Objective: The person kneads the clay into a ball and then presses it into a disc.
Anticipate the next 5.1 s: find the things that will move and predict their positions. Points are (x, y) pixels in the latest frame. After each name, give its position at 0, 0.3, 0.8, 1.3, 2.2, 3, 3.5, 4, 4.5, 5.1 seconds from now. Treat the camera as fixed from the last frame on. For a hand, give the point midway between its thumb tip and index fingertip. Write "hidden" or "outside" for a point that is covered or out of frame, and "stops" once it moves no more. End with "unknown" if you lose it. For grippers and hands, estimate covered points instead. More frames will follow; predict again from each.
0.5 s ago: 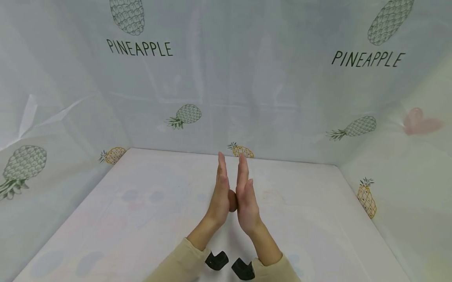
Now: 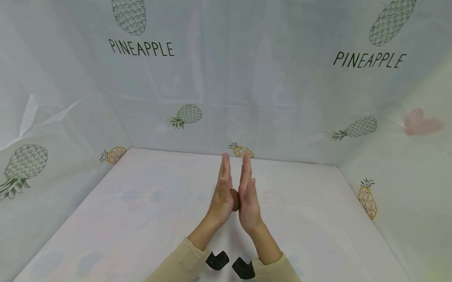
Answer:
brown clay ball: (234, 200) (236, 199) (236, 199) (213, 190) hidden hidden hidden hidden hidden hidden
left hand: (225, 165) (229, 165) (228, 164) (208, 160) (198, 166) (196, 181) (195, 187) (193, 182) stops
right hand: (253, 166) (254, 166) (255, 166) (261, 167) (271, 185) (273, 193) (273, 192) (274, 190) (272, 189) (268, 189)

